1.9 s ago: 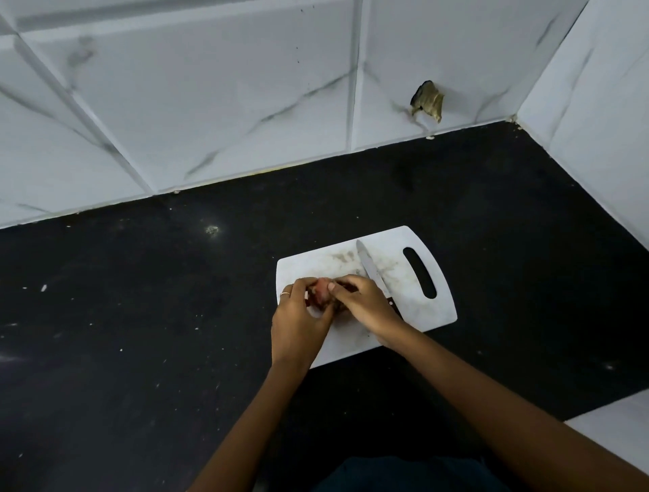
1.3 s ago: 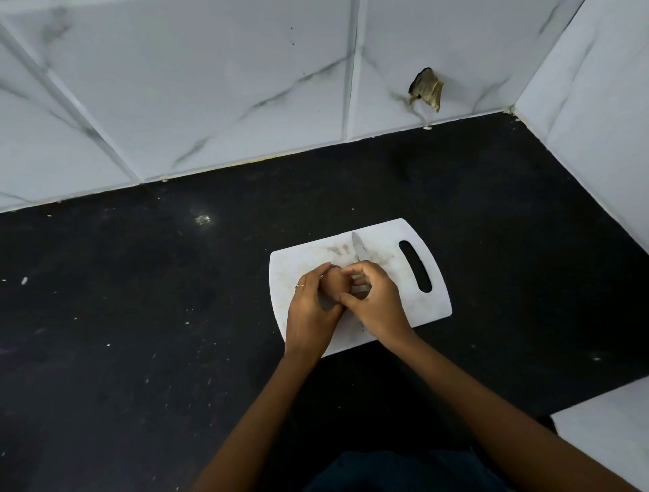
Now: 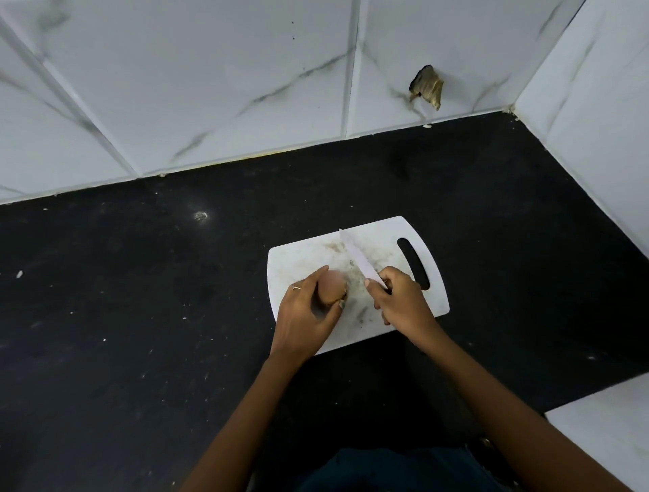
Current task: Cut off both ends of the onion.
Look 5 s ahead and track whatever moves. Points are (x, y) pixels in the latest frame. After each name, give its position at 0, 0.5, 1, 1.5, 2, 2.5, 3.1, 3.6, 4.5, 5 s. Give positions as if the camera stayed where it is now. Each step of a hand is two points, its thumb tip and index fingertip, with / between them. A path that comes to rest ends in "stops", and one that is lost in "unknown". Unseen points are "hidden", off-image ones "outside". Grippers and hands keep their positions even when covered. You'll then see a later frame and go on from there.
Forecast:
red onion: (331, 287) (332, 278) (334, 277) (334, 274) (338, 269) (338, 268) (337, 270) (337, 266) (343, 279) (343, 279)
black-handled knife: (370, 272) (365, 269) (358, 278) (356, 273) (361, 273) (362, 273) (362, 274) (361, 272) (364, 272) (368, 280)
left hand: (344, 301)/(326, 266) (345, 286)/(324, 260) (342, 282)/(320, 253) (342, 277)/(330, 256) (347, 272)/(335, 262) (347, 270)/(334, 260) (344, 269)/(335, 259) (342, 264)/(335, 268) (358, 286)/(336, 259) (354, 290)/(332, 261)
right hand: (367, 281)/(377, 292) (363, 274)/(364, 298) (361, 282)/(358, 298) (360, 291)/(360, 292) (372, 297)/(368, 290) (368, 298)/(366, 287) (369, 297)/(365, 287) (370, 295)/(365, 283) (369, 293)/(367, 288) (373, 300)/(371, 295)

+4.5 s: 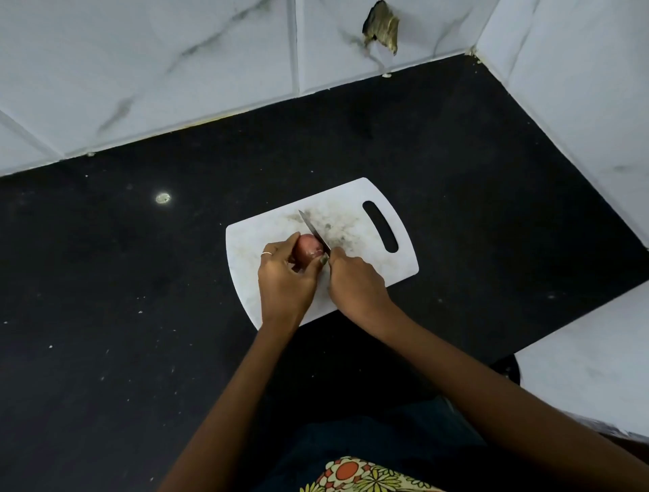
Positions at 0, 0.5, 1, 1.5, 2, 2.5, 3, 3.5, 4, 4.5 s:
black-handled knife: (321, 242) (325, 250) (326, 252) (329, 256) (329, 260) (342, 235) (328, 242) (343, 235) (344, 243) (341, 242)
left hand: (324, 257)/(298, 230) (320, 262)/(294, 234) (320, 257)/(294, 230) (318, 252)/(294, 229) (317, 253)/(295, 228) (312, 264)/(284, 238) (315, 268)/(286, 235) (322, 252)/(296, 227) (307, 250)/(302, 231) (315, 264)/(299, 227)
right hand: (335, 262)/(333, 258) (340, 270)/(338, 264) (339, 271)/(338, 265) (341, 275)/(339, 269) (342, 277)/(340, 275) (350, 250)/(348, 263) (310, 250)/(312, 252) (316, 237)/(316, 231) (323, 244)/(316, 243) (317, 253)/(317, 240)

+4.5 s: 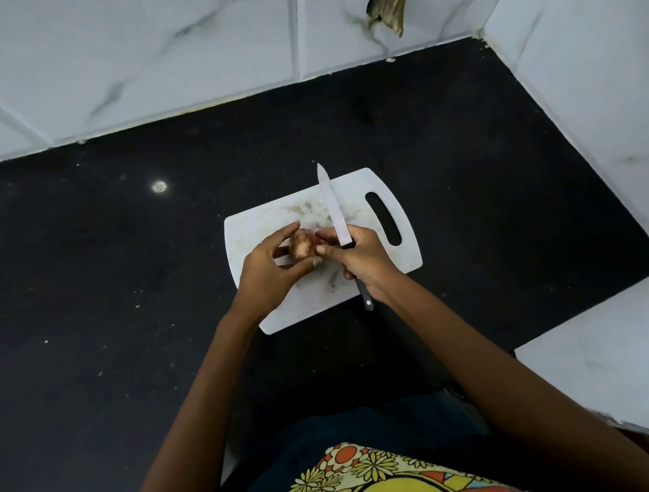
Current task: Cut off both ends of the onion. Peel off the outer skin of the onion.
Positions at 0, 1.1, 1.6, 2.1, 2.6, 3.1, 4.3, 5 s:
red onion: (304, 244) (303, 242) (309, 244) (308, 242) (308, 243) (299, 248) (295, 256) (286, 250)
black-handled knife: (344, 235) (321, 238) (322, 236) (321, 235) (316, 235) (342, 224) (340, 238) (340, 238)
left hand: (317, 259)/(300, 220) (313, 242)/(298, 223) (322, 248)/(302, 224) (322, 242)/(301, 223) (321, 244)/(301, 225) (303, 254)/(289, 229) (315, 266)/(287, 236) (293, 259)/(294, 245)
right hand: (319, 247)/(319, 233) (342, 264)/(335, 257) (338, 263)/(332, 251) (335, 261)/(329, 248) (332, 261)/(330, 253) (346, 241)/(346, 237) (308, 247)/(309, 239) (324, 229)/(316, 228)

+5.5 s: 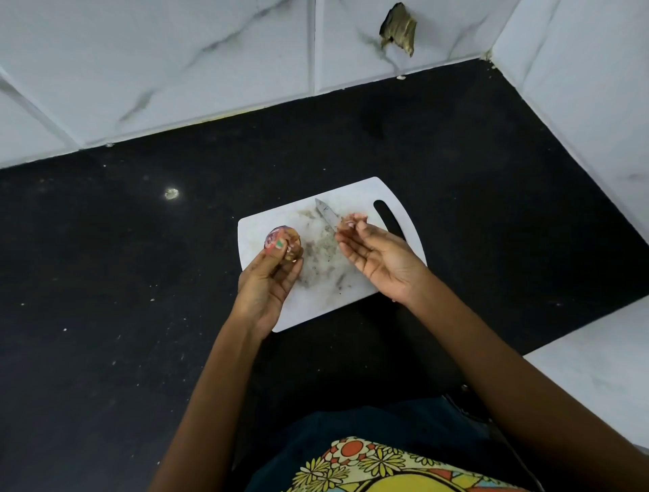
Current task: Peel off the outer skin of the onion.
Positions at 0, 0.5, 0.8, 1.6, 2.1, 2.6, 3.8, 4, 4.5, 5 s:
red onion: (284, 244) (288, 259) (294, 275) (347, 305) (345, 313) (351, 312) (362, 320) stops
pink onion tip with papery skin: (350, 222) (340, 329) (361, 356) stops
left hand: (283, 243)/(292, 241) (298, 264)/(294, 250) (306, 282)/(300, 266) (356, 329)/(357, 286) (362, 335)/(370, 294) (364, 337)/(370, 292) (369, 348)/(377, 298) (370, 352)/(379, 301) (370, 347)/(379, 298) (366, 348)/(376, 298)
right hand: (356, 223)/(346, 223) (328, 309)/(333, 298) (338, 293)/(338, 288) (357, 296)/(355, 285) (358, 310)/(358, 298) (370, 296)/(367, 292) (372, 314)/(368, 298) (382, 308)/(374, 301) (373, 316)/(372, 305) (383, 308)/(377, 308)

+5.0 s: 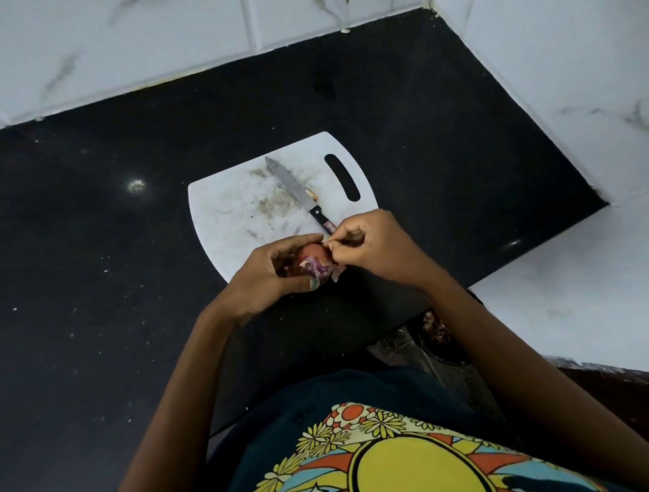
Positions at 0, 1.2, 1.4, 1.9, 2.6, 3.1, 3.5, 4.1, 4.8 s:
red onion: (312, 263) (297, 246) (298, 249) (305, 259) (306, 257) (309, 260) (322, 258) (310, 259) (305, 253)
left hand: (317, 286)/(324, 239) (310, 275)/(305, 221) (312, 278)/(307, 226) (314, 288)/(319, 230) (315, 288)/(318, 233) (321, 287)/(323, 236) (326, 287)/(328, 233) (320, 285)/(321, 237) (310, 283)/(313, 227)
right hand: (331, 246)/(326, 248) (338, 248)/(337, 253) (343, 245)/(329, 239) (318, 255)/(318, 242) (345, 250)/(333, 244) (325, 251)/(324, 242) (344, 238)/(343, 236) (315, 248)/(319, 228) (340, 245)/(344, 256)

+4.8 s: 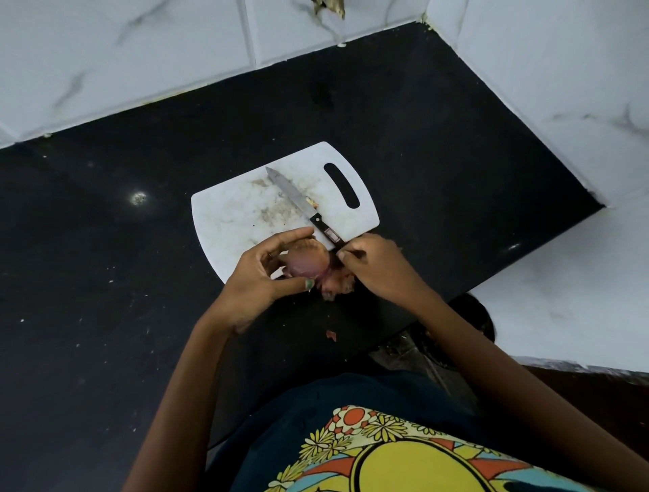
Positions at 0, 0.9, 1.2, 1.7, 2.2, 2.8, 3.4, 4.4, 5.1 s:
red onion: (306, 260) (304, 238) (299, 241) (295, 239) (298, 245) (292, 241) stops
left hand: (312, 289)/(314, 234) (311, 263)/(311, 227) (307, 266)/(310, 229) (301, 264)/(304, 227) (302, 275)/(306, 233) (296, 266)/(299, 233) (295, 266)/(299, 232) (293, 268)/(298, 231) (294, 273)/(299, 232)
right hand: (341, 252)/(345, 262) (317, 241)/(319, 228) (309, 244)/(308, 229) (308, 225)/(315, 224) (316, 230)/(323, 231) (304, 226)/(307, 228) (319, 229)/(308, 223) (303, 236)/(308, 229) (320, 223)/(317, 232)

